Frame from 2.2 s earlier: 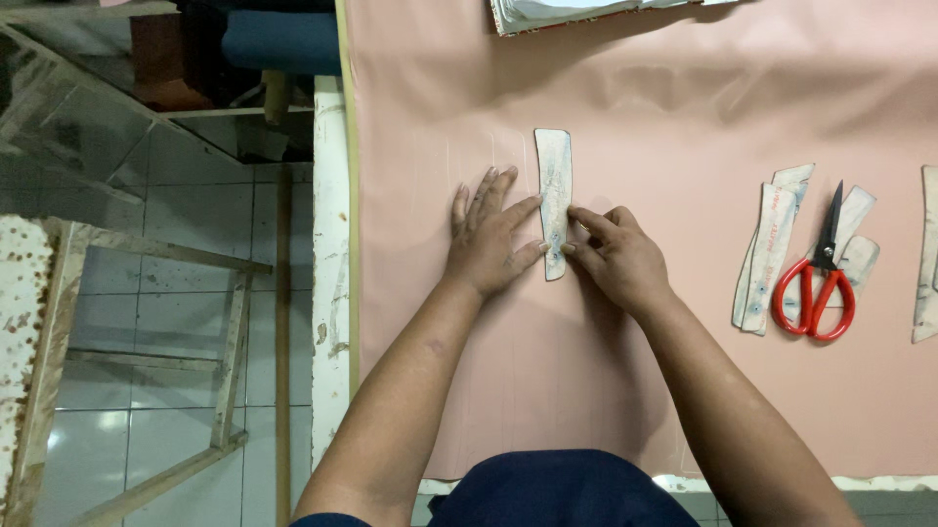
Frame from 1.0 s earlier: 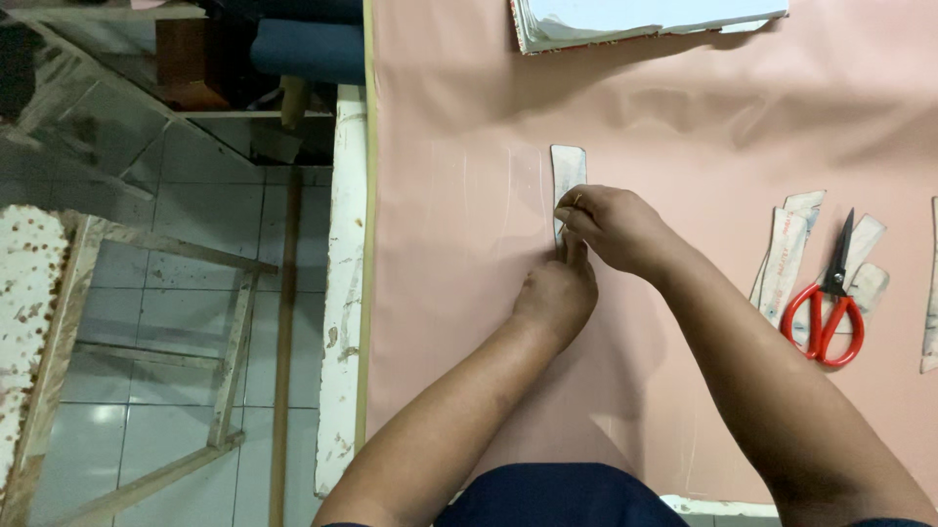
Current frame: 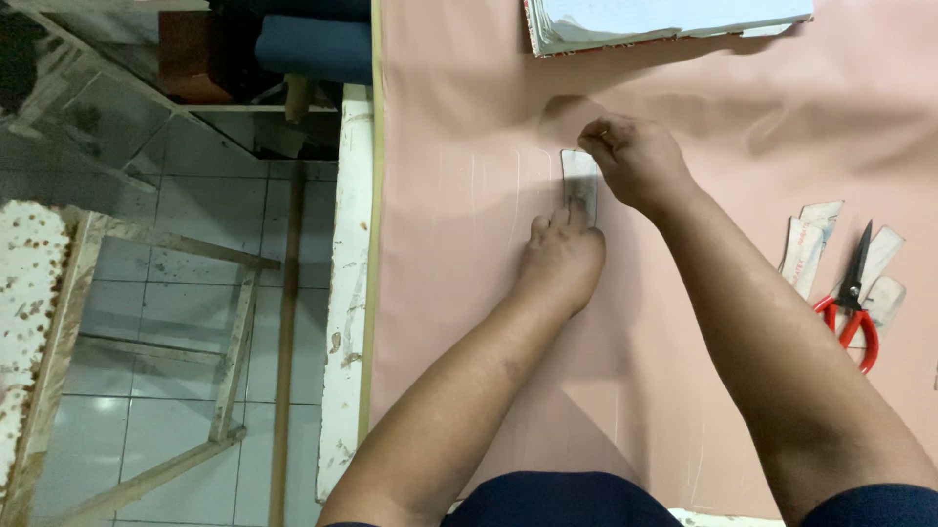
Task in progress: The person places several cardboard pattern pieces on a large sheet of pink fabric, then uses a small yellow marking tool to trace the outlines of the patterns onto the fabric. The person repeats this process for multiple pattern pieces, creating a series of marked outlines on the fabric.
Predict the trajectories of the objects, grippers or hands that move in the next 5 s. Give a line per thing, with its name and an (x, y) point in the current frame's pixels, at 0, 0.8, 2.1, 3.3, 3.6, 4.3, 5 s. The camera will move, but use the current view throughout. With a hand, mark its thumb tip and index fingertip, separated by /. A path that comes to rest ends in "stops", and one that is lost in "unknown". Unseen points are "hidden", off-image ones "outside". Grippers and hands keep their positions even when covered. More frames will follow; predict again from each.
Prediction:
tapered cardboard pattern piece: (580, 208) (580, 208) (580, 208) (577, 225) (627, 186) (628, 233) (628, 233)
small yellow marking tool: hidden (591, 282) (586, 250) (609, 204) (654, 185) hidden hidden
left hand: (581, 257)/(583, 253) (567, 265)/(578, 233) (569, 237)/(579, 229) (563, 253)/(563, 207) (561, 250)/(552, 195) (574, 253)/(573, 207) (567, 254)/(575, 208)
right hand: (587, 143)/(589, 141) (606, 286)/(604, 278) (592, 244)/(595, 239) (599, 205)/(600, 202) (642, 193)/(635, 182) (676, 314)/(691, 288) (668, 310)/(682, 283)

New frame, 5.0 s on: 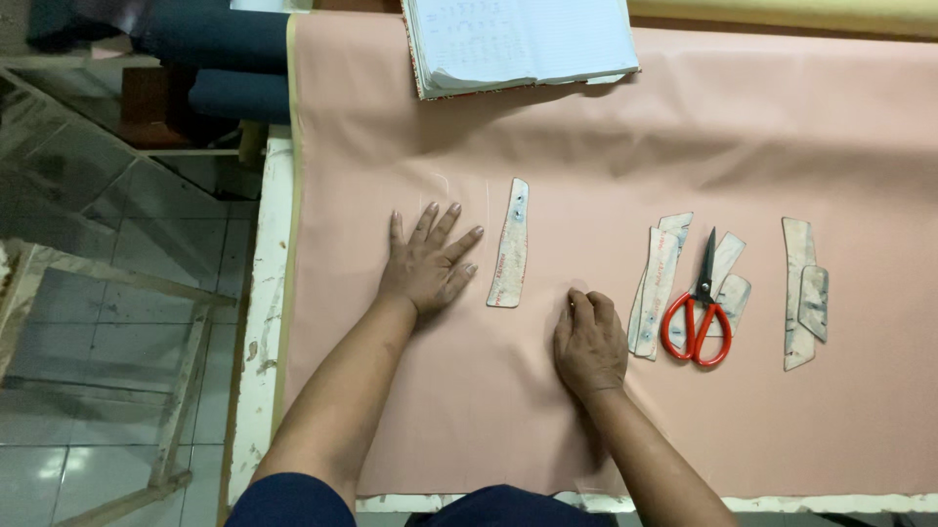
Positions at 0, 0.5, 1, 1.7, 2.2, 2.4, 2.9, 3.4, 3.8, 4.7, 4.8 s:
tapered cardboard pattern piece: (511, 244) (513, 247) (507, 242) (500, 241) (499, 242) (498, 242) (494, 240) (485, 225) stops
left hand: (473, 268)/(479, 229) (491, 288)/(499, 251) (493, 291)/(498, 248) (494, 292)/(497, 249) (494, 292)/(496, 250) (494, 291)/(499, 259) (495, 293)/(503, 265) (512, 293)/(504, 266) (521, 312)/(522, 281) (514, 256)/(509, 230) (512, 256)/(510, 236)
right hand: (565, 316)/(576, 292) (535, 293)/(542, 270) (525, 289)/(531, 253) (525, 290)/(527, 253) (524, 290)/(527, 255) (524, 290)/(526, 254) (524, 290)/(526, 254) (534, 238)/(535, 231) (493, 245)/(500, 246) (517, 173)/(519, 170) (525, 187)/(526, 183)

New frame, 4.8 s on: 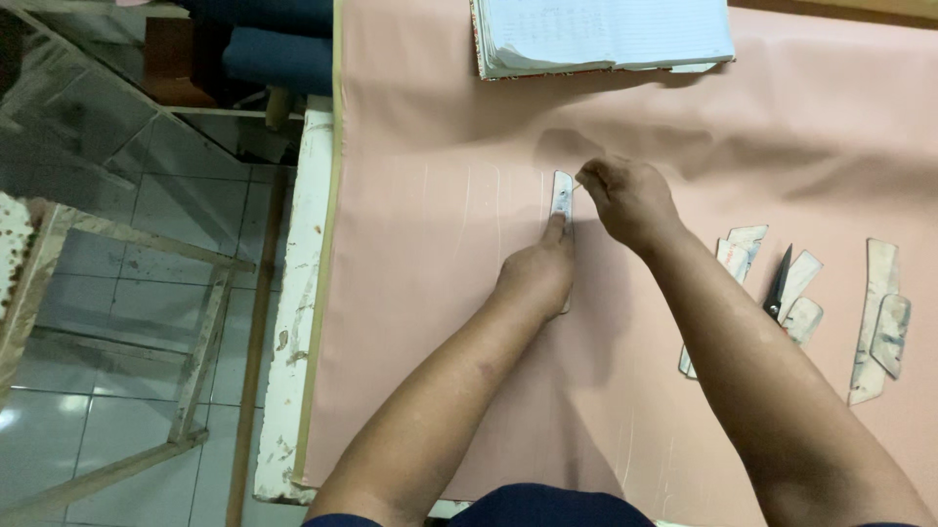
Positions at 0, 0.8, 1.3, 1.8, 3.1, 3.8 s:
tapered cardboard pattern piece: (563, 231) (563, 231) (563, 231) (563, 231) (570, 244) (614, 250)
small yellow marking tool: (576, 184) (575, 313) (545, 312) (584, 197) (599, 285) (632, 261)
left hand: (560, 256)/(557, 232) (555, 293)/(561, 241) (550, 276)/(561, 243) (558, 269)/(561, 238) (566, 273)/(546, 253) (580, 288)/(578, 232)
right hand: (582, 181)/(584, 176) (585, 316)/(587, 309) (551, 314)/(552, 306) (594, 204)/(597, 198) (601, 285)/(582, 288) (608, 274)/(614, 264)

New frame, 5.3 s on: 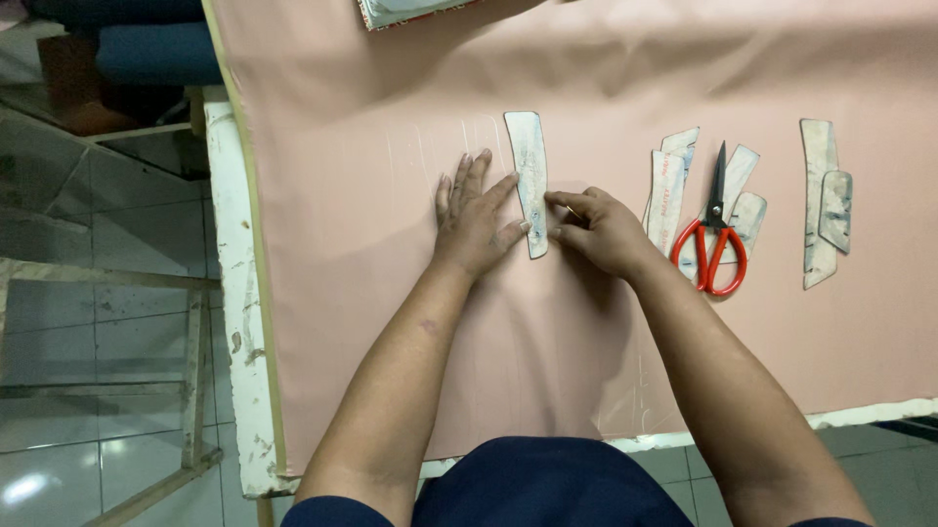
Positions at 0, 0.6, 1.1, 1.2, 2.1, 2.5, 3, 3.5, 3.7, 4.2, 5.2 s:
small yellow marking tool: (566, 209) (566, 214) (548, 183) (545, 177) (510, 117) (529, 127) (552, 140) (554, 248) (543, 256) (534, 215) (549, 233)
left hand: (525, 229)/(515, 177) (526, 229)/(513, 179) (535, 237)/(525, 186) (537, 239)/(534, 200) (544, 233)/(539, 212) (540, 219)/(543, 204) (536, 220)/(541, 192) (535, 239)/(538, 189) (535, 240)/(538, 186) (525, 195)/(538, 191) (530, 208)/(536, 187)
right hand: (555, 234)/(550, 198) (549, 237)/(548, 196) (552, 237)/(551, 200) (554, 218)/(552, 198) (516, 120)/(519, 119) (518, 102)/(520, 99) (553, 131)/(558, 128) (563, 250)/(565, 244) (553, 260)/(553, 253) (540, 221)/(539, 211) (561, 230)/(562, 225)

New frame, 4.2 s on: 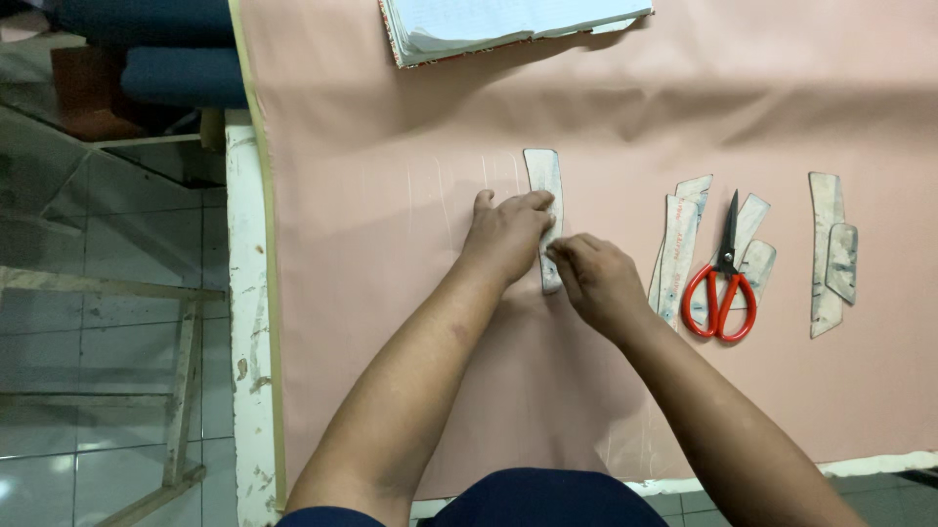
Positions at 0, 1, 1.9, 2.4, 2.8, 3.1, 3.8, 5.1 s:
tapered cardboard pattern piece: (548, 220) (548, 220) (585, 284) (713, 346) (659, 275) (610, 221) (620, 225) (649, 236)
small yellow marking tool: (548, 252) (561, 270) (655, 281) (716, 289) hidden hidden hidden hidden
left hand: (538, 230)/(551, 226) (542, 243)/(549, 222) (507, 340)/(488, 294) (499, 341)/(480, 295) (499, 341)/(481, 293) (538, 286)/(531, 262) (567, 277)/(565, 232) (567, 278)/(565, 235)
right hand: (554, 258)/(553, 248) (574, 268)/(575, 263) (640, 294)/(647, 283) (697, 289)/(723, 272) (639, 280)/(642, 261) (597, 238)/(605, 221) (598, 262)/(595, 235) (598, 264)/(595, 239)

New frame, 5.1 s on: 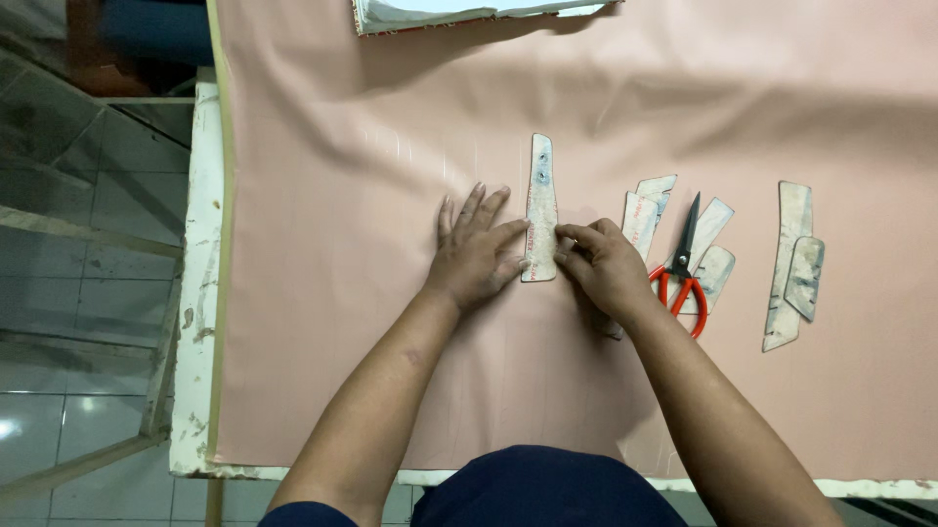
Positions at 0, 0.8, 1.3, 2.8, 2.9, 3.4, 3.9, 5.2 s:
small yellow marking tool: hidden hidden hidden (530, 283) (529, 281) (563, 179) (552, 160) hidden
red-handled scissors: (679, 269) (679, 269) (679, 269) (679, 269) (679, 269) (679, 269) (679, 269) (699, 283)
left hand: (524, 267)/(527, 224) (559, 263)/(551, 242) (550, 229)/(549, 194) (535, 261)/(539, 205) (534, 256)/(538, 208) (535, 228)/(542, 204) (538, 232)/(541, 205) (389, 204)/(364, 169)
right hand: (559, 257)/(560, 231) (523, 191)/(532, 192) (541, 123)/(541, 120) (541, 289)/(542, 281) (539, 285)/(541, 278) (572, 181)/(576, 177) (564, 161)/(568, 157) (671, 279)/(677, 259)

